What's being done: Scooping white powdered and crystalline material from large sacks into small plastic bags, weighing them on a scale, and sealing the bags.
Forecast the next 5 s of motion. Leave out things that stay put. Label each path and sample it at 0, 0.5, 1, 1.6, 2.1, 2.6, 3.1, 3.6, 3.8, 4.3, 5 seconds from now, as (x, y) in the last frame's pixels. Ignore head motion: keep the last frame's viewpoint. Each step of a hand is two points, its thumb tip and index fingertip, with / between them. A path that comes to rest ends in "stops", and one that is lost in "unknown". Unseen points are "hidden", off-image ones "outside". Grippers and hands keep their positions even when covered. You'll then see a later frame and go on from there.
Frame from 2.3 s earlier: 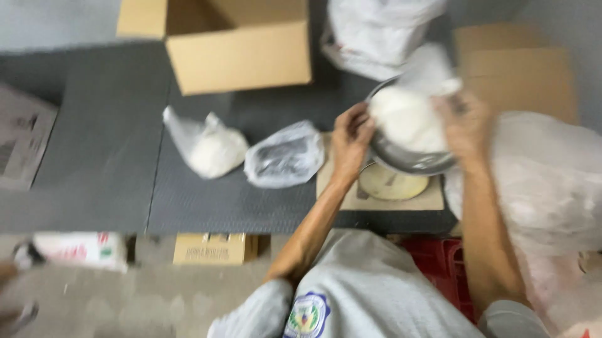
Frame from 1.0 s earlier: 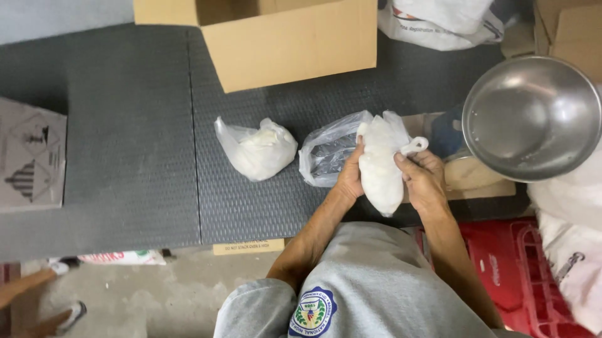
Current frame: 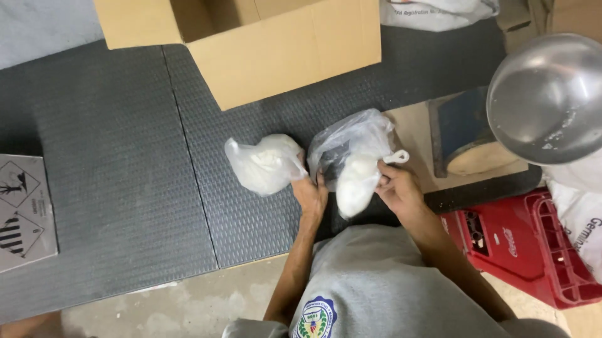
small knotted bag of white powder: (358, 182) (348, 157) (367, 148) (362, 151) (362, 141) (358, 141) hidden hidden hidden hidden hidden
translucent plastic outer bag: (344, 143) (359, 147) (359, 146) (354, 148) (357, 139) (358, 139) (344, 140) (337, 136) (327, 131) (275, 121) (281, 129)
handled plastic bag of white powder: (267, 164) (267, 164) (267, 164) (267, 164) (267, 164) (267, 164) (267, 164) (259, 167) (257, 166) (266, 180) (269, 166)
left hand: (319, 170)/(305, 155) (322, 170)/(317, 163) (324, 156)/(323, 151) (318, 156)/(322, 147) (315, 143)/(320, 140) (337, 138)/(326, 125) (312, 159)/(275, 139) (289, 163)/(245, 135) (268, 154)/(273, 152) (253, 167)/(259, 169) (259, 144)/(262, 138)
right hand: (381, 163)/(382, 162) (366, 152)/(373, 148) (341, 167)/(344, 152) (386, 139)/(399, 122) (391, 122)/(389, 111) (369, 143)/(373, 120) (359, 133)/(353, 128) (342, 118)/(337, 112) (332, 109)/(327, 102) (268, 101)/(265, 97) (283, 153)/(285, 138)

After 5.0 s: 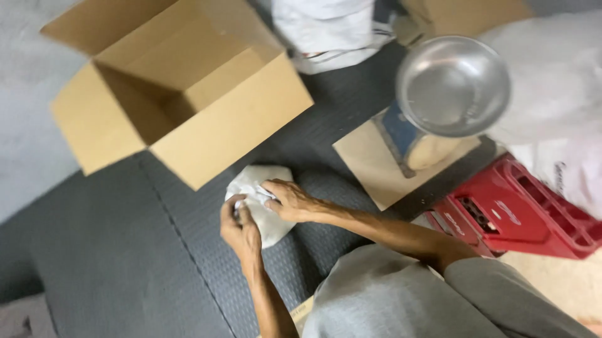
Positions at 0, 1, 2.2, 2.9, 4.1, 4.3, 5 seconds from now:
translucent plastic outer bag: (263, 183) (250, 179) stops
handled plastic bag of white powder: (262, 220) (227, 205) stops
left hand: (241, 204)/(242, 197) (370, 133)/(344, 124) (431, 127)/(425, 124) (586, 106)/(584, 92) (494, 92)/(489, 84) (495, 94)/(486, 88) (483, 94)/(461, 92)
right hand: (267, 203)/(264, 190) (427, 155)/(418, 149) (568, 76)/(568, 74) (490, 108)/(492, 95) outside outside outside

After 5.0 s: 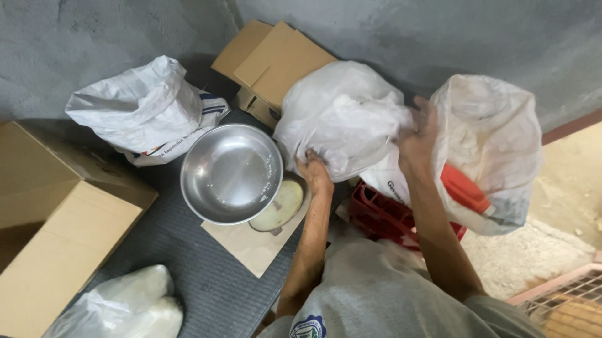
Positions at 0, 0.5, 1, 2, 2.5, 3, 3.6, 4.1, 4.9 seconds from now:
thin clear plastic bag with rolled rim: hidden (381, 128) (413, 80) (360, 161) (371, 169) (367, 206) (369, 238) (354, 231) (344, 237)
left hand: (311, 149)/(300, 148) (350, 137)/(363, 119) (359, 142)/(358, 129) (340, 185)/(342, 168) (370, 190)/(357, 169) (325, 204)/(338, 196) (355, 258)/(357, 251) (310, 217)/(320, 214) (309, 242)/(305, 227)
right hand: (402, 132)/(412, 100) (402, 118)/(396, 104) (425, 104)/(432, 91) (382, 161)/(379, 153) (385, 183)/(382, 180) (416, 199)/(403, 196) (398, 212)/(381, 208) (381, 232)/(371, 224) (373, 243)/(368, 236)

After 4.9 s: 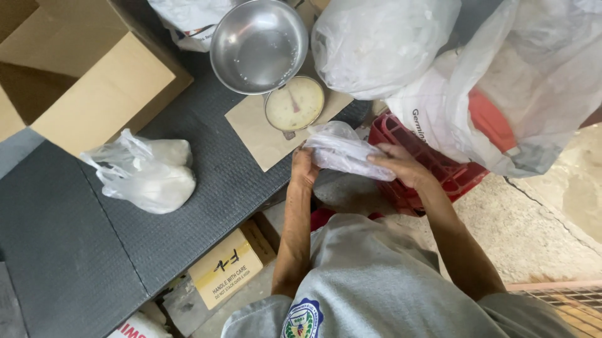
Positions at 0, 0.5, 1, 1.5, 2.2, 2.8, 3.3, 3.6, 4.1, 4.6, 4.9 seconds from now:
thin clear plastic bag with rolled rim: (346, 150) (362, 155) (350, 161) (349, 161) (359, 155) (347, 155) (350, 144) (316, 98) (236, 45) (243, 51) (251, 47)
left hand: (313, 148)/(313, 136) (341, 161)/(339, 157) (318, 150)/(324, 146) (317, 158)/(313, 154) (331, 162)/(331, 147) (326, 163)/(317, 139) (322, 160)/(315, 141) (289, 118)/(274, 100) (224, 74)/(206, 45) (235, 79)/(216, 45) (232, 58)/(227, 54)
right hand: (371, 157)/(369, 154) (395, 127)/(383, 128) (374, 151)/(368, 152) (383, 138)/(378, 137) (393, 129)/(388, 128) (370, 165)/(361, 148) (386, 147)/(374, 116) (359, 102)/(349, 59) (277, 46)/outside (275, 46)/(257, 16) (280, 48)/(273, 22)

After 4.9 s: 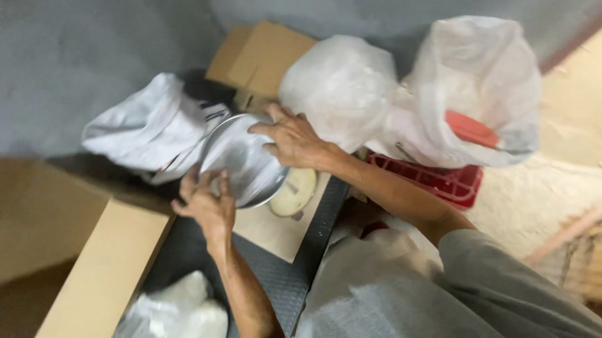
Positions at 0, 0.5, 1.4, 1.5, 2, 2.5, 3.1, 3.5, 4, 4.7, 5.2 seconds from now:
thin clear plastic bag with rolled rim: (242, 160) (253, 153) stops
red plastic scoop: (471, 130) (471, 130) (450, 107) (460, 103) (475, 121) (453, 128) (432, 140) (429, 139) (443, 121) (460, 108) (441, 89)
left hand: (226, 176)/(219, 174) (217, 159)/(192, 158) (439, 154)/(402, 148) (435, 158)/(404, 147) (435, 160)/(416, 142) (436, 160)/(412, 143) (441, 158)/(411, 141) (444, 158)/(412, 137) (452, 128)/(415, 112) (397, 111)/(397, 90) (419, 118)/(403, 89)
right hand: (271, 150)/(255, 132) (448, 119)/(447, 113) (464, 124)/(466, 98) (470, 119)/(477, 97) (496, 132)/(498, 113) (465, 138)/(475, 128) (441, 151)/(440, 133) (432, 145)/(430, 134) (452, 133)/(453, 117) (477, 124)/(489, 117) (449, 104)/(455, 87)

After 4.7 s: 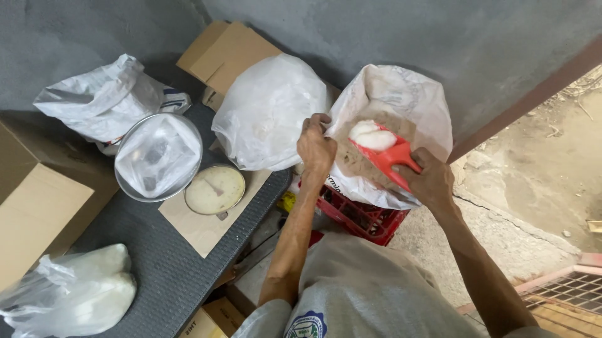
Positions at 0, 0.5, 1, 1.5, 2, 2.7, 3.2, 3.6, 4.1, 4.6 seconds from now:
thin clear plastic bag with rolled rim: (158, 155) (158, 155) (158, 155) (158, 155) (158, 155) (159, 156) (152, 167) (154, 167) (157, 163) (155, 161)
red plastic scoop: (384, 150) (365, 128) (379, 129) (372, 135) (259, 148) (181, 161) (162, 155) (151, 155) (149, 145) (129, 164)
left hand: (323, 139)/(326, 119) (341, 151)/(327, 120) (336, 149)/(326, 119) (323, 157)/(321, 143) (170, 194)/(162, 186) (139, 178)/(132, 173) (126, 174)/(126, 171) (120, 172)/(125, 164) (130, 171)/(132, 163) (128, 169)/(133, 161)
right hand: (394, 170)/(410, 166) (370, 144)/(381, 129) (393, 146)/(406, 137) (388, 148)/(401, 143) (276, 157)/(282, 143) (194, 169)/(204, 151) (172, 163)/(168, 138) (162, 160)/(146, 141) (152, 136)/(145, 130) (133, 153)/(128, 151)

